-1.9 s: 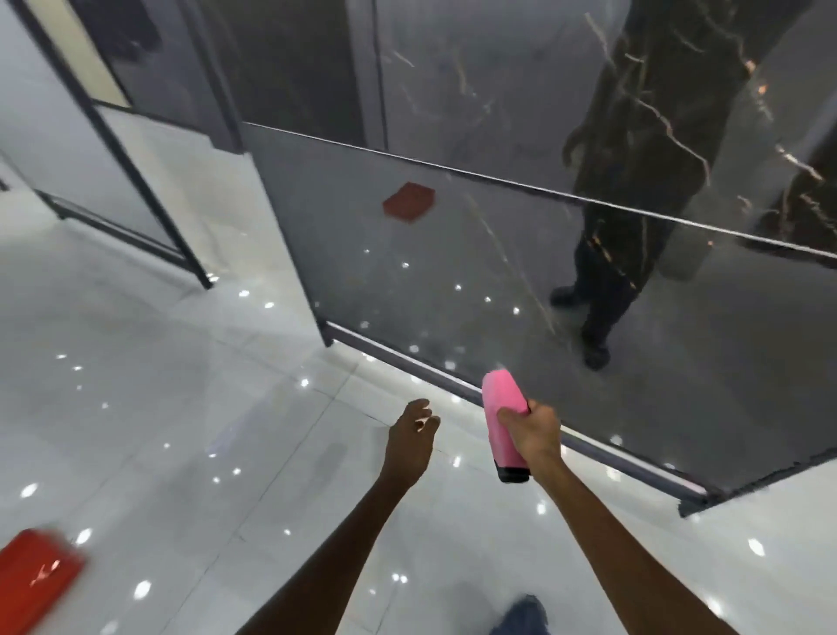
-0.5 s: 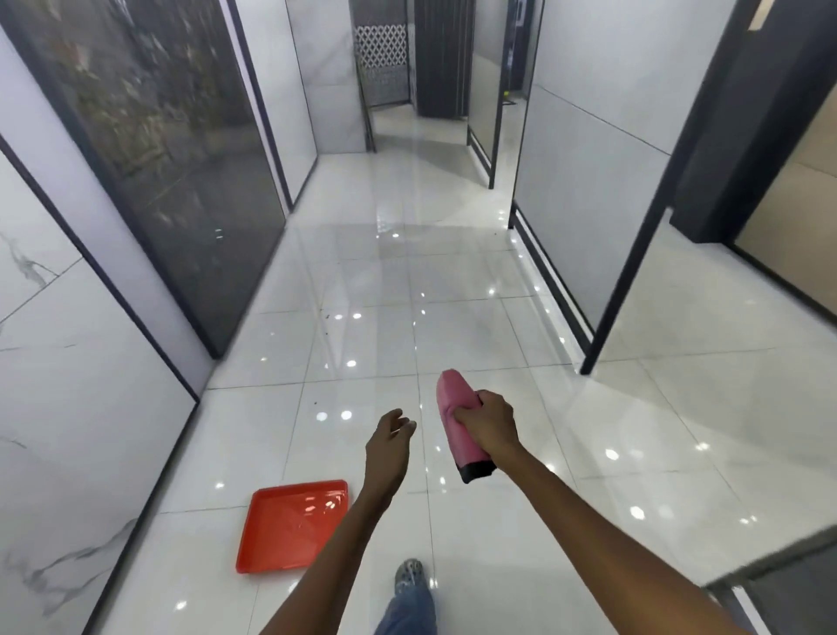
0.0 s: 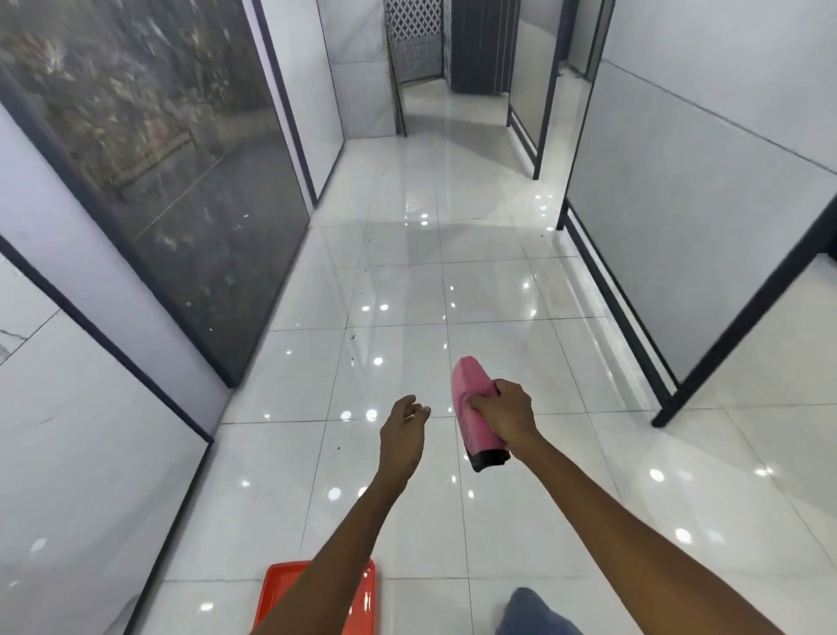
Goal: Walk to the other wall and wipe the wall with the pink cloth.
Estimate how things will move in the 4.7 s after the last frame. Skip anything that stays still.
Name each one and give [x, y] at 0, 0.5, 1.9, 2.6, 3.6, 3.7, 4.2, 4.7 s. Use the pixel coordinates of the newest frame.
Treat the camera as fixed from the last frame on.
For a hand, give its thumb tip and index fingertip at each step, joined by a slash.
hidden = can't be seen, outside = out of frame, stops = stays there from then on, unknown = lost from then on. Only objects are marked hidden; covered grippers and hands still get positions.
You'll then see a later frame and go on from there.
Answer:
pink cloth with black backing: [477, 412] [428, 254] [239, 163] [190, 153] [186, 160] [188, 163] [178, 147] [163, 123]
left hand: [424, 401]/[417, 390] [390, 254]/[383, 255] [225, 157]/[221, 168] [172, 158]/[173, 152] [183, 164]/[163, 162] [181, 164]/[166, 164] [164, 144]/[160, 151] [152, 115]/[133, 117]
right hand: [469, 393]/[477, 396] [422, 246]/[426, 248] [232, 157]/[231, 161] [192, 147]/[185, 142] [187, 150]/[177, 151] [196, 158]/[181, 156] [181, 139]/[186, 140] [158, 116]/[144, 116]

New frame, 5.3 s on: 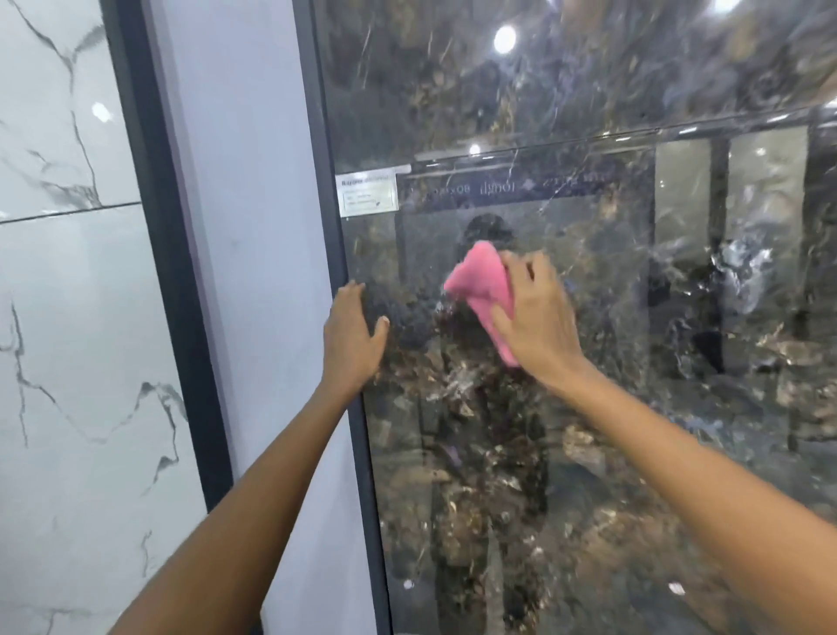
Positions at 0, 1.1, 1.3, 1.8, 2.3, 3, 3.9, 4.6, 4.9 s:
pink cloth with black backing: [488, 297] [431, 305] [459, 208] [404, 250] [377, 309] [461, 300] [419, 403] [474, 297] [410, 494]
left hand: [382, 316]/[362, 285] [365, 229]/[353, 190] [363, 228]/[354, 190] [342, 240]/[338, 204] [340, 251]/[338, 215] [377, 270]/[368, 234] [380, 291]/[369, 256] stops
right hand: [493, 300]/[504, 253] [446, 304]/[432, 256] [446, 240]/[449, 186] [407, 265]/[400, 215] [389, 351]/[362, 311] [459, 320]/[443, 277] [434, 392]/[401, 363] [469, 314]/[466, 269] [422, 481]/[385, 468]

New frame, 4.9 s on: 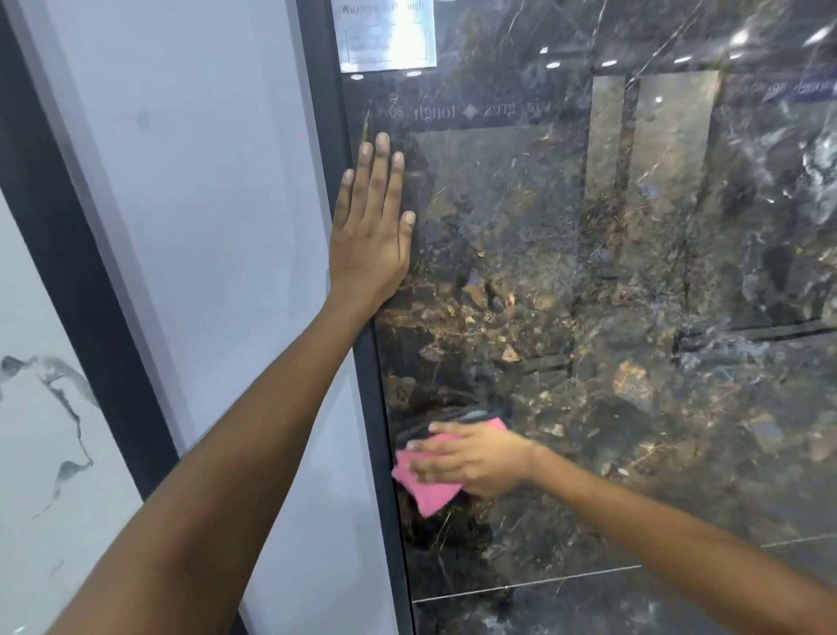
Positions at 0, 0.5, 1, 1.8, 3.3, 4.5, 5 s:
pink cloth with black backing: [445, 462] [517, 462] [513, 510] [458, 500] [578, 387] [587, 283] [563, 277]
left hand: [400, 207]/[388, 152] [434, 327]/[431, 281] [431, 336]/[429, 291] [431, 399]/[431, 359] [428, 402]/[426, 366] [476, 171]/[444, 121] [466, 180]/[442, 131]
right hand: [452, 444]/[410, 436] [522, 469]/[484, 452] [523, 504]/[482, 489] [473, 533]/[428, 503] [558, 413]/[578, 361] [594, 301]/[568, 250] [586, 297]/[549, 256]

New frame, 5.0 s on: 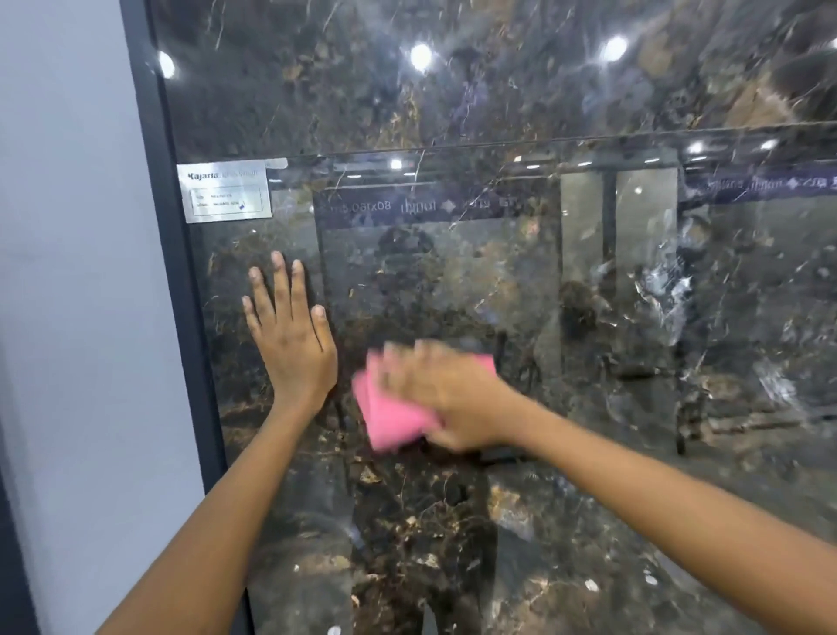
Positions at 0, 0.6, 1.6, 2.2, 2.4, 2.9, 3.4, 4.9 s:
pink cloth with black backing: [412, 397] [484, 519] [501, 439] [427, 573] [457, 574] [507, 573] outside [539, 453]
left hand: [312, 306]/[288, 265] [363, 364]/[341, 326] [366, 478]/[349, 439] [343, 509]/[342, 465] [360, 550]/[352, 506] [365, 552]/[351, 514] [363, 555]/[352, 513] [436, 422]/[432, 387]
right hand: [439, 417]/[394, 377] [497, 512]/[447, 482] [492, 490]/[474, 436] [443, 586]/[396, 567] [468, 552]/[421, 534] [516, 583]/[478, 550] [474, 630]/[430, 601] [542, 466]/[516, 428]

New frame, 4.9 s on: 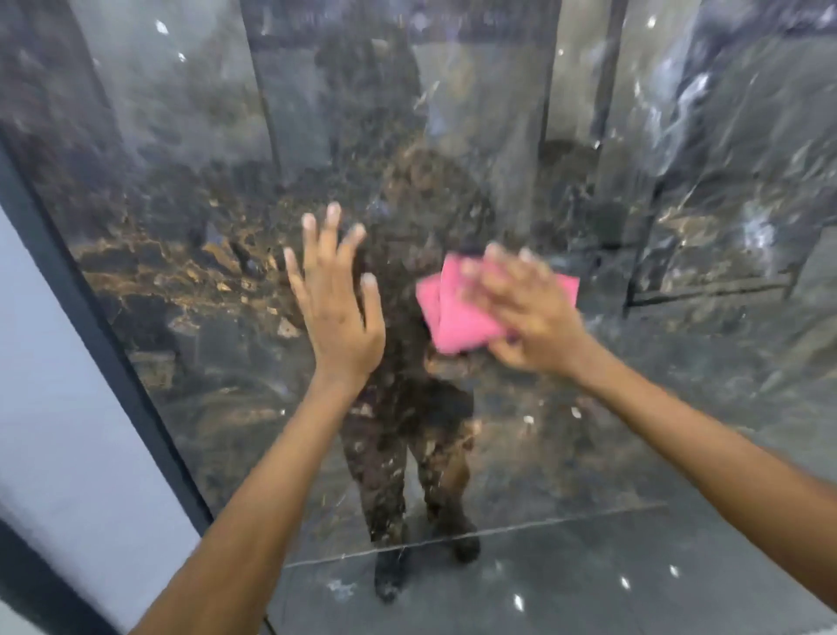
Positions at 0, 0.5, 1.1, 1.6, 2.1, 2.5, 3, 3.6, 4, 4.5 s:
pink cloth with black backing: [484, 304] [524, 184] [672, 253] [642, 233] [590, 278] outside [610, 78] [691, 218] [639, 278] [574, 447]
left hand: [365, 267]/[358, 224] [376, 194]/[348, 142] [464, 169]/[431, 117] [467, 175]/[431, 121] [464, 178]/[428, 125] [462, 179]/[429, 124] [464, 180]/[432, 126] [466, 182]/[438, 131] [463, 186]/[442, 135] [444, 362]/[436, 323]
right hand: [486, 318]/[461, 276] [540, 177]/[531, 93] [675, 255]/[730, 178] [639, 256]/[641, 191] [598, 264]/[581, 210] [603, 101]/outside [611, 115]/[600, 26] [677, 240]/[693, 185] [622, 293]/[623, 239] [576, 426]/[546, 406]

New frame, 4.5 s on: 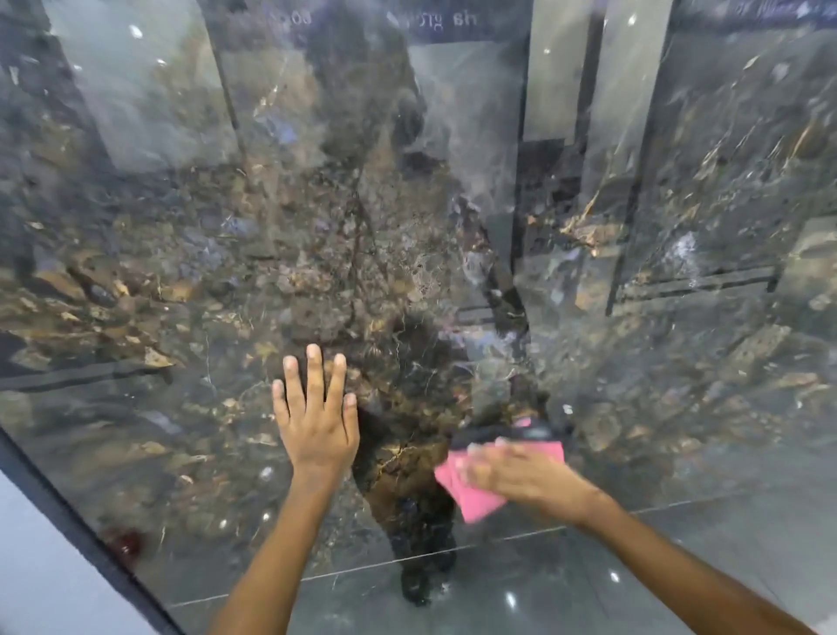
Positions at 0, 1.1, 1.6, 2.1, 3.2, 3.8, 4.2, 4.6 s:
pink cloth with black backing: [494, 474] [501, 511] [484, 554] [542, 537] [652, 299] outside [738, 87] [600, 155]
left hand: [345, 388]/[331, 346] [363, 463]/[345, 431] [364, 467]/[348, 436] [363, 469]/[347, 438] [477, 209]/[449, 156] [521, 110]/[495, 42] [523, 109]/[493, 41] [519, 114]/[489, 58]
right hand: [504, 448]/[460, 431] [530, 508]/[471, 493] [495, 546]/[448, 538] [562, 533]/[499, 535] [668, 291]/[658, 238] outside [748, 89]/outside [619, 202]/[575, 154]

